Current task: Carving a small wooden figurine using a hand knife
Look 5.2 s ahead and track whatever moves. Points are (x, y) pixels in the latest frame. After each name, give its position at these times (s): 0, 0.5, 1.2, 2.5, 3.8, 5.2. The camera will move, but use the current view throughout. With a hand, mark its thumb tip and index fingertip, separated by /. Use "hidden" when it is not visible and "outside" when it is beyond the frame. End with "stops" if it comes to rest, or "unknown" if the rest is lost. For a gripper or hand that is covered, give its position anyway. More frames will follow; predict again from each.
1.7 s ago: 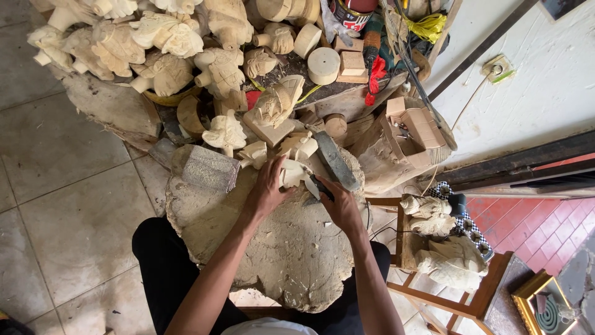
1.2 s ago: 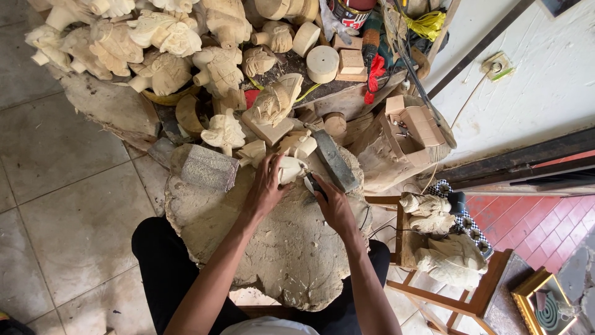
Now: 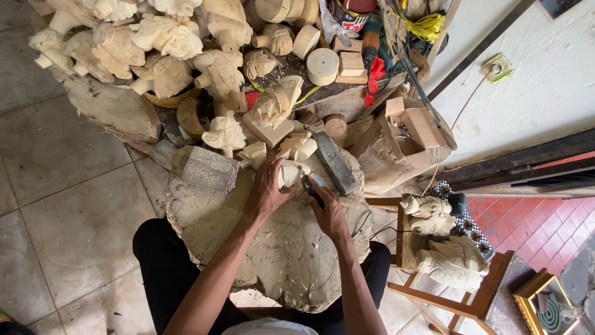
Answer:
left hand: (297, 187)/(284, 158) (296, 190)/(282, 164) (290, 183)/(279, 155) (285, 182)/(280, 158) (289, 184)/(278, 157) (290, 184)/(278, 155)

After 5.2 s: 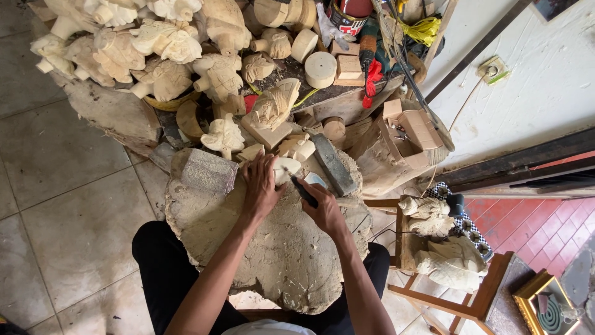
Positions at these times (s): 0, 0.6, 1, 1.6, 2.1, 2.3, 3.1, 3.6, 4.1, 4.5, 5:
black-handled carving knife: (301, 190) (302, 189) (301, 188) (302, 184) (301, 181) (301, 179) (299, 175) (301, 174) (303, 177) (302, 177) (299, 182)
right hand: (302, 204)/(297, 183) (303, 202)/(298, 181) (303, 199)/(295, 178) (307, 195)/(297, 176) (309, 191)/(296, 175) (310, 190)/(297, 174) (306, 185)/(295, 170) (311, 186)/(300, 169) (307, 186)/(298, 170) (308, 188)/(299, 172) (304, 191)/(297, 175)

